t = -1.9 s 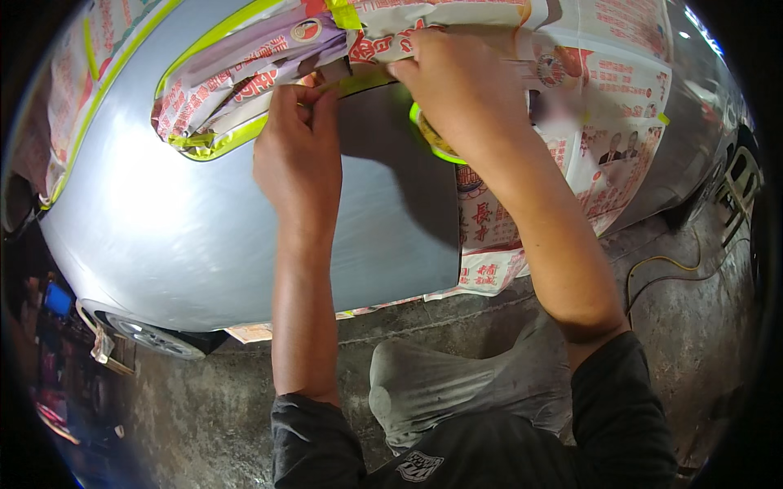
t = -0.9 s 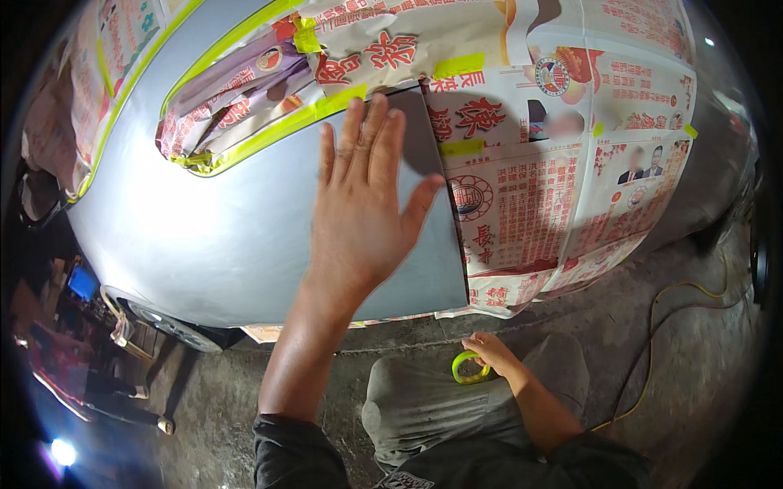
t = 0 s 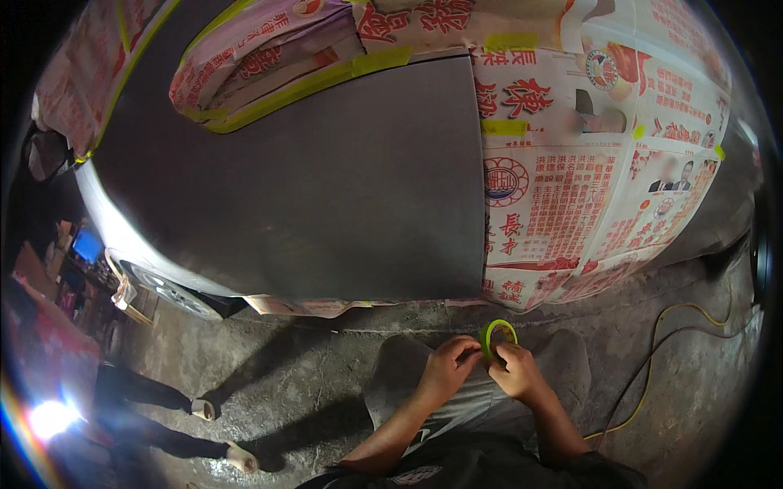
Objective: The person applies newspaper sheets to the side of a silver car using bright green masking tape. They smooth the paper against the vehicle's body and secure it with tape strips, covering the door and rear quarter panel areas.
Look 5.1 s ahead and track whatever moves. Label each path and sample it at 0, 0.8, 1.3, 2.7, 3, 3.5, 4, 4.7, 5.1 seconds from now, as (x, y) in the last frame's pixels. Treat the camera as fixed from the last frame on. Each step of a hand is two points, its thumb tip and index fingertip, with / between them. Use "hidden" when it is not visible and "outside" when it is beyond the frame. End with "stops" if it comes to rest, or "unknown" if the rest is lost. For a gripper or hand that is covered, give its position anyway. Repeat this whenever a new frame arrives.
bright green masking tape roll: (499, 341) (497, 327) (498, 268) hidden hidden hidden hidden hidden hidden
long green tape strip: hidden hidden hidden (415, 48) (407, 49) (399, 48) (402, 51) (428, 44) (422, 42)
left hand: (479, 354)/(477, 345) (472, 347)/(467, 343) (464, 300)/(459, 289) (352, 78)/(336, 79) (341, 70)/(331, 75) (339, 72)/(324, 77) (407, 113)/(383, 80) (421, 130)/(416, 86) (441, 133)/(441, 87)
right hand: (490, 366)/(497, 361) (490, 354)/(491, 346) (492, 313)/(480, 279) (520, 69)/(488, 41) (516, 69)/(480, 43) (514, 62)/(492, 41) (509, 63)/(484, 51) (532, 58)/(521, 54) (551, 71)/(552, 59)

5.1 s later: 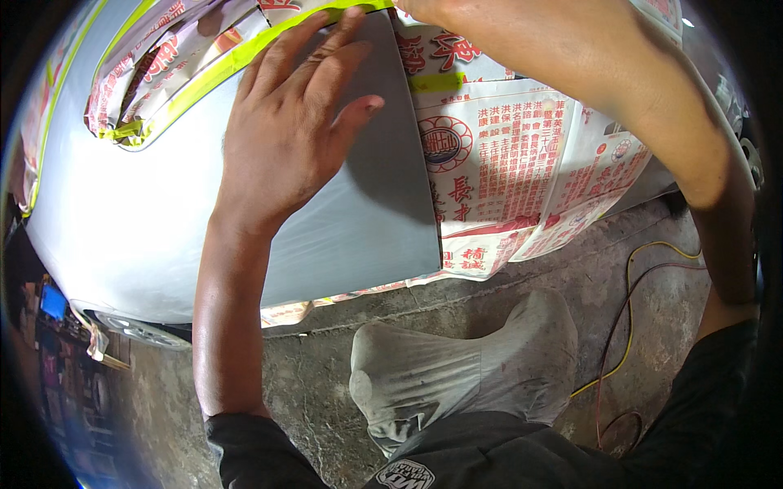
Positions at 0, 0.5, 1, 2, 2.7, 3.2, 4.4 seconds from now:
bright green masking tape roll: hidden (449, 75) (455, 53) (563, 217) (435, 343) (439, 334) (561, 86)
long green tape strip: (340, 7) outside outside outside (397, 4) stops
left hand: (370, 99)/(363, 48) (381, 72)/(397, 32) (378, 60)/(396, 31) (412, 104)/(422, 23) (519, 99)/outside (298, 229)/(292, 199) (176, 60)/(157, 28)
right hand: (488, 12)/(487, 1) (468, 37)/(529, 52) (438, 116)/(457, 91) (570, 238)/(574, 221) (430, 351)/(437, 348) (437, 340)/(443, 339) (512, 174)/(505, 121)

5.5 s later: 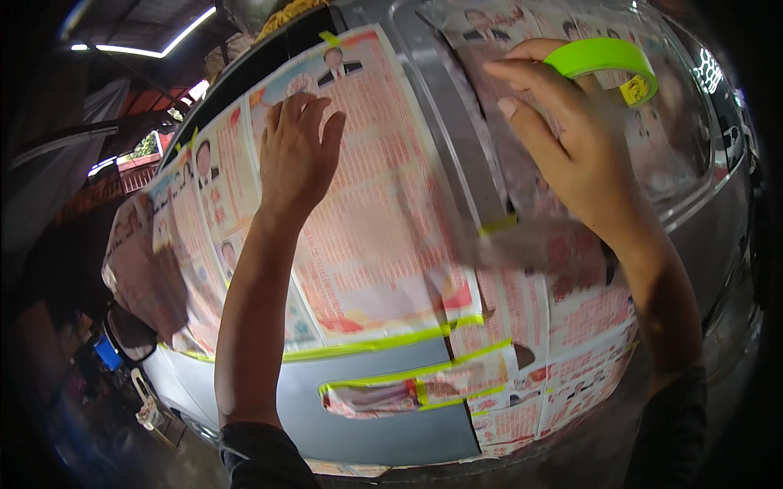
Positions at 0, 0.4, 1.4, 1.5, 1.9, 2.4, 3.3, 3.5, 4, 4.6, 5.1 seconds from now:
bright green masking tape roll: (602, 68) outside outside outside outside outside hidden hidden hidden hidden hidden
yellow cloth: (291, 15) (291, 15) (310, 4) (312, 2) (304, 3) (306, 2) hidden hidden hidden (310, 6) (307, 3)
left hand: (337, 119)/(325, 103) (284, 56)/(278, 54) (293, 11)/(293, 10) (294, 7)/(294, 9) (301, 14)/(288, 11) (283, 3)/(284, 6) (291, 4)/(289, 9) (291, 1)/(289, 7) (295, 6)/(288, 8) (293, 5)/(286, 11) (300, 9)/(289, 6)
right hand: (518, 101)/(498, 71) (368, 2)/outside outside outside outside outside outside outside outside (314, 3)/outside outside

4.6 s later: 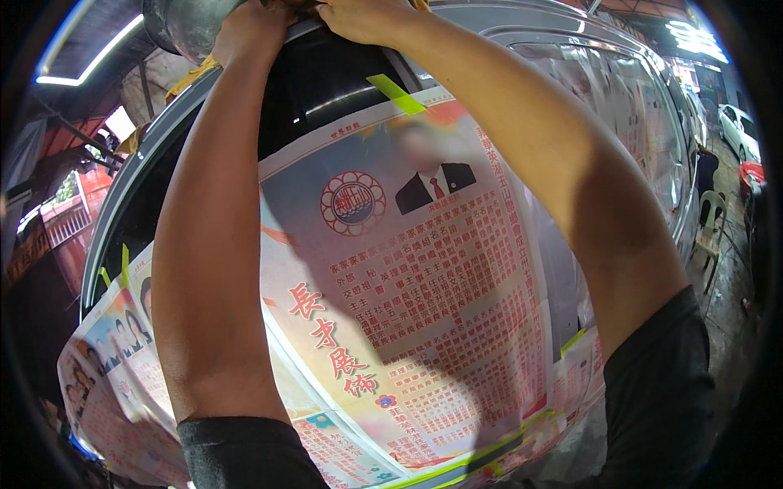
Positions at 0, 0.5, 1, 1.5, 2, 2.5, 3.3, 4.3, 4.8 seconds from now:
bright green masking tape roll: hidden hidden hidden hidden (514, 135) (497, 288) (440, 178) (602, 476) outside
yellow cloth: (306, 11) (300, 5) outside (319, 2) (338, 1) outside hidden hidden hidden
left hand: (271, 6)/(253, 16) (282, 14)/(258, 7) (311, 26)/(302, 10) (282, 26)/(292, 14) (268, 19)/(286, 10) (266, 4)/outside (395, 88)/(384, 63) (493, 244)/(447, 126) outside
right hand: (315, 6)/outside (326, 1)/outside outside (454, 34)/(437, 26) (470, 196)/(453, 178) (462, 348)/(430, 325) (362, 208)/(366, 165) (535, 288)/(544, 222) outside

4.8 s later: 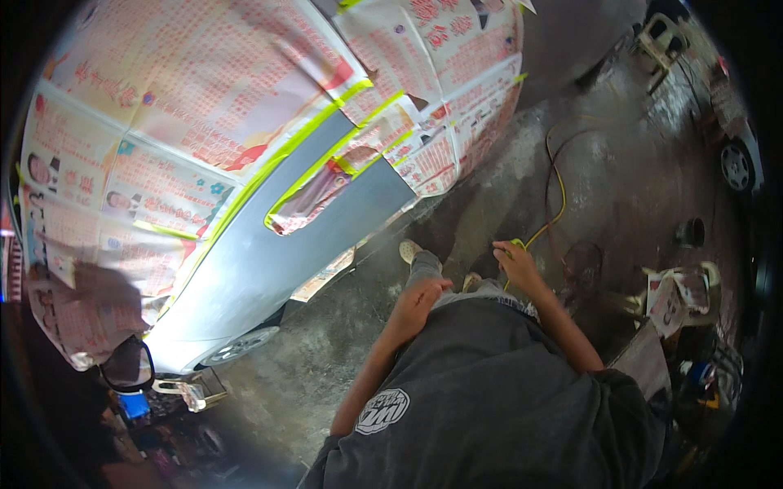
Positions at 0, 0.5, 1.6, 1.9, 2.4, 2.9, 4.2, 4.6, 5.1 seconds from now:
bright green masking tape roll: (517, 247) (509, 243) (472, 257) (468, 257) (466, 263) (449, 261) (351, 219) (341, 202) hidden
short green tape strip: hidden hidden hidden hidden hidden hidden (350, 195) (350, 180) (344, 174)
left hand: (436, 288)/(442, 282) (444, 282)/(447, 278) (449, 276)/(447, 269) (445, 276)/(440, 271) (440, 286)/(437, 279) (420, 266)/(422, 260) (338, 193)/(329, 189) (347, 179)/(339, 178) (341, 172)/(333, 171)
right hand: (496, 250)/(495, 239) (486, 253)/(485, 235) (484, 290)/(472, 277) (481, 290)/(468, 281) (481, 294)/(469, 283) (446, 283)/(444, 270) (356, 200)/(353, 202) (347, 186)/(343, 186) (343, 180)/(342, 185)

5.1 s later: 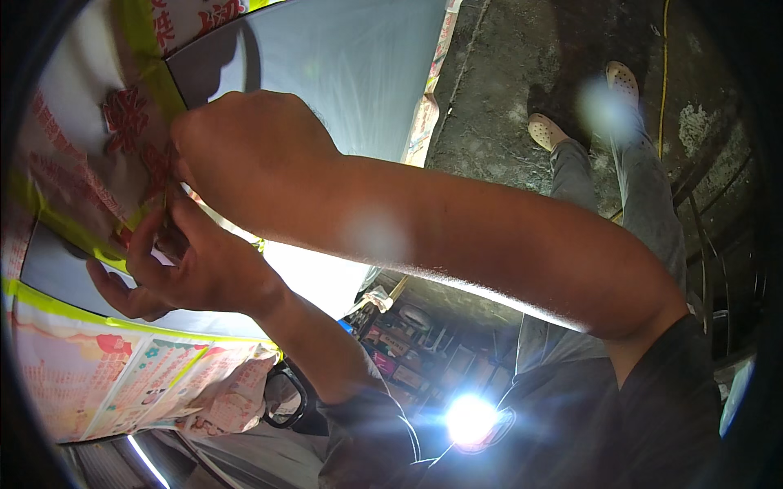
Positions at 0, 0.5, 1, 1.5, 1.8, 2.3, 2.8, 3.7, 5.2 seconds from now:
bright green masking tape roll: hidden hidden hidden (269, 205) (476, 275) (504, 475) outside (382, 434) (252, 218)
short green tape strip: (170, 192) (166, 197) (172, 183) (144, 194) (144, 194) (144, 194) (144, 194) (144, 194) hidden
left hand: (173, 178)/(153, 216) (170, 175)/(126, 229) (158, 195)/(128, 226) (137, 244)/(125, 261) (435, 314)/(415, 298) (463, 454)/(460, 452) (432, 436)/(430, 431) (341, 431)/(333, 440) (165, 210)/(170, 211)
right hand: (196, 178)/(215, 172) (208, 178)/(224, 159) (214, 159)/(235, 143) (238, 165)/(261, 152) (473, 314)/(466, 275) (478, 469)/(484, 465) (448, 466)/(434, 476) (410, 402)/(403, 391) (197, 170)/(211, 160)

